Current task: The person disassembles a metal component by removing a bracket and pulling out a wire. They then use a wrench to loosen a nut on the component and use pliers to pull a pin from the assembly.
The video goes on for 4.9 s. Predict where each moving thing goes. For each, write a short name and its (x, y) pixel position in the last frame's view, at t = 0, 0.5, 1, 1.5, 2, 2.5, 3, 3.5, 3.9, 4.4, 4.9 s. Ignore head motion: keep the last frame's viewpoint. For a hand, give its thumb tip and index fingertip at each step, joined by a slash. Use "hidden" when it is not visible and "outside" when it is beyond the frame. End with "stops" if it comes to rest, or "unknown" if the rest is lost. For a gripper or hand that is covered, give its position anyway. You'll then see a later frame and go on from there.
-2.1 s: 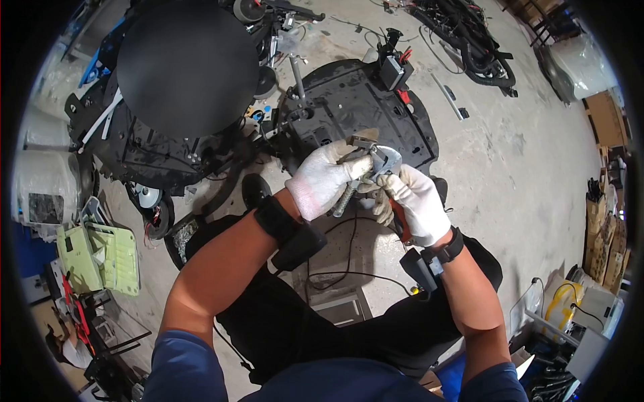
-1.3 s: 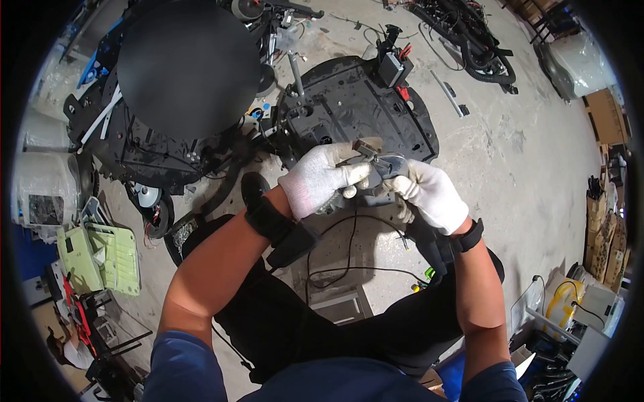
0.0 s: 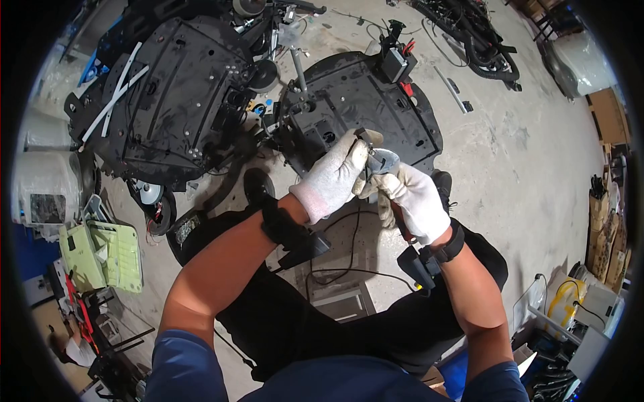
adjustable wrench with orange handle: (390, 183) (388, 179) (387, 181) (377, 171) (372, 169) (382, 170) (385, 162) (396, 179) (400, 184) (390, 174) (384, 185)
metal rod assembly with bracket: (364, 149) (367, 144) (364, 149) (354, 159) (349, 131) (360, 132) (365, 126) (375, 160) (377, 163) (371, 152) (370, 149)
left hand: (365, 147)/(378, 144) (364, 138)/(380, 138) (360, 141)/(378, 143) (348, 131)/(367, 127) (342, 128)/(357, 118) (350, 125)/(369, 116) (355, 120)/(374, 111) (366, 162)/(379, 154) (369, 165)/(381, 155) (358, 143)/(372, 129) (357, 138)/(372, 125)
right hand: (385, 178)/(376, 185) (385, 173)/(375, 183) (383, 178)/(376, 188) (372, 166)/(362, 176) (364, 160)/(352, 168) (375, 167)/(362, 171) (380, 158)/(367, 164) (395, 191)/(398, 191) (402, 196)/(406, 198) (384, 178)/(375, 188) (379, 176)/(364, 180)

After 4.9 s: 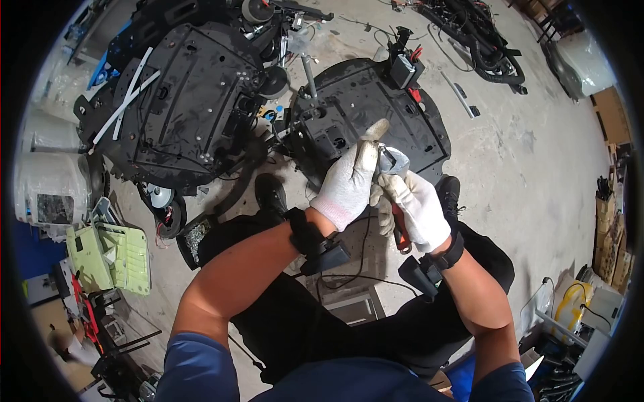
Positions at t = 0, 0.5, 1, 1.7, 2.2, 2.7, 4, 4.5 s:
adjustable wrench with orange handle: (395, 189) (399, 171) (411, 194) (399, 178) (392, 188) (392, 190) (395, 174) (395, 172)
metal rod assembly with bracket: (382, 155) (383, 156) (392, 192) (374, 149) (369, 145) (369, 146) (374, 150) (376, 154)
left hand: (370, 144)/(384, 131) (370, 146)/(385, 134) (381, 188)/(392, 173) (369, 146)/(371, 120) (364, 144)/(368, 115) (365, 146)/(367, 118) (372, 155)/(374, 127) (365, 156)/(371, 134)
right hand: (391, 180)/(376, 185) (399, 174)/(394, 189) (410, 205)/(421, 196) (398, 183)/(386, 189) (387, 180)/(373, 185) (387, 183)/(372, 187) (389, 181)/(378, 190) (429, 173)/(418, 140)

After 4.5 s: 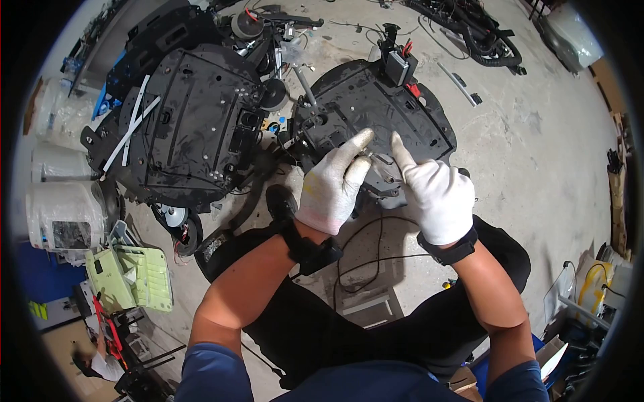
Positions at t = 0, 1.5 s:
adjustable wrench with orange handle: (389, 172) (394, 187)
left hand: (357, 160)/(362, 136) (360, 157)/(355, 125)
right hand: (425, 169)/(409, 136) (385, 187)/(372, 195)

